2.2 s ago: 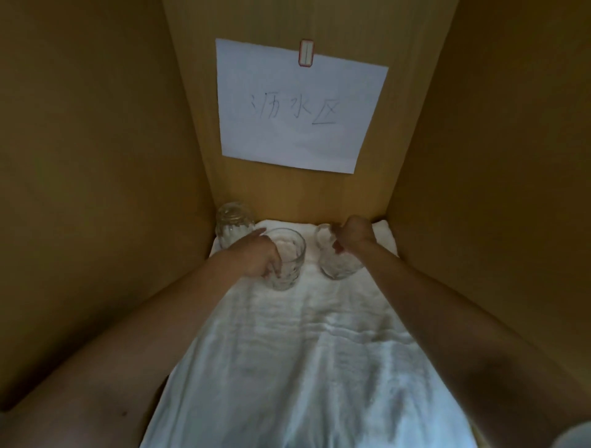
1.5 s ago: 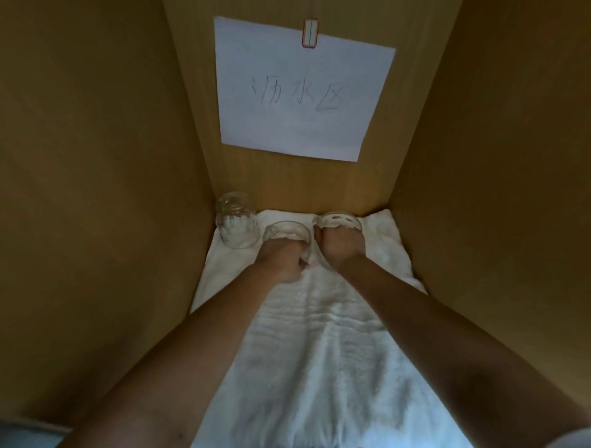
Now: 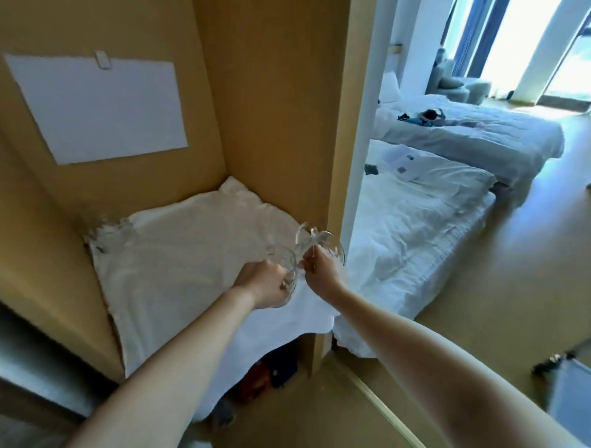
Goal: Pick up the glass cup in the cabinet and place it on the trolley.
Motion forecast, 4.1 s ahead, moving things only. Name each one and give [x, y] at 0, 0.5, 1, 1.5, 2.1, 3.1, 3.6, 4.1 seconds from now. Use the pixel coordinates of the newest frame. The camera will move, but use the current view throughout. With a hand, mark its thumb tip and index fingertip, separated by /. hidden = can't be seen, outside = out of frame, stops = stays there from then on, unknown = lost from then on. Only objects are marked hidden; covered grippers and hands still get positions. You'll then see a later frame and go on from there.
clear glass mug: [320, 249] [571, 350] outside outside outside outside stops
clear glass mug: [280, 272] [473, 362] outside outside outside outside outside outside
left hand: [286, 282]/[284, 283] [489, 373]/[481, 367] outside outside outside outside outside outside
right hand: [306, 260]/[309, 260] [552, 350]/[546, 333] outside outside outside outside outside outside

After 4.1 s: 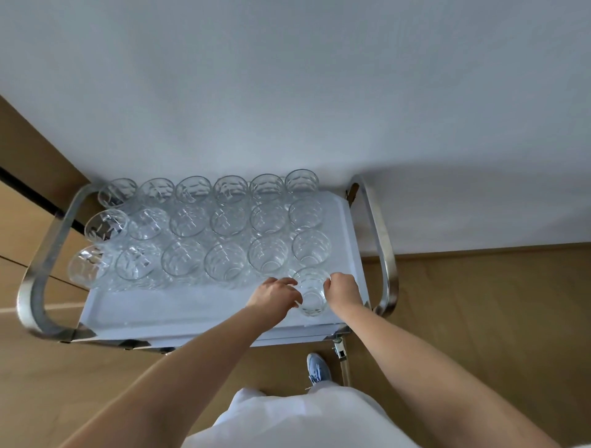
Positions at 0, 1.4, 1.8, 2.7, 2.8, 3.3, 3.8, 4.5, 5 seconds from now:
left hand: [297, 297]/[303, 295] [279, 353]/[290, 340] [365, 364]/[370, 359] outside outside unknown
right hand: [330, 280]/[331, 291] [338, 309]/[339, 314] [399, 362]/[394, 364] outside outside unknown

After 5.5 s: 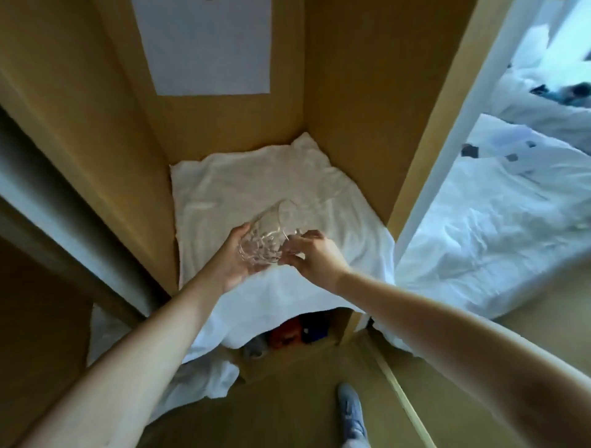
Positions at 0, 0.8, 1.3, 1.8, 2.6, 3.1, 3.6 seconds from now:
clear glass mug: [270, 235] outside outside outside outside outside outside
left hand: [249, 225]/[268, 231] outside outside outside outside outside outside
right hand: [283, 255]/[287, 252] outside outside outside outside outside outside

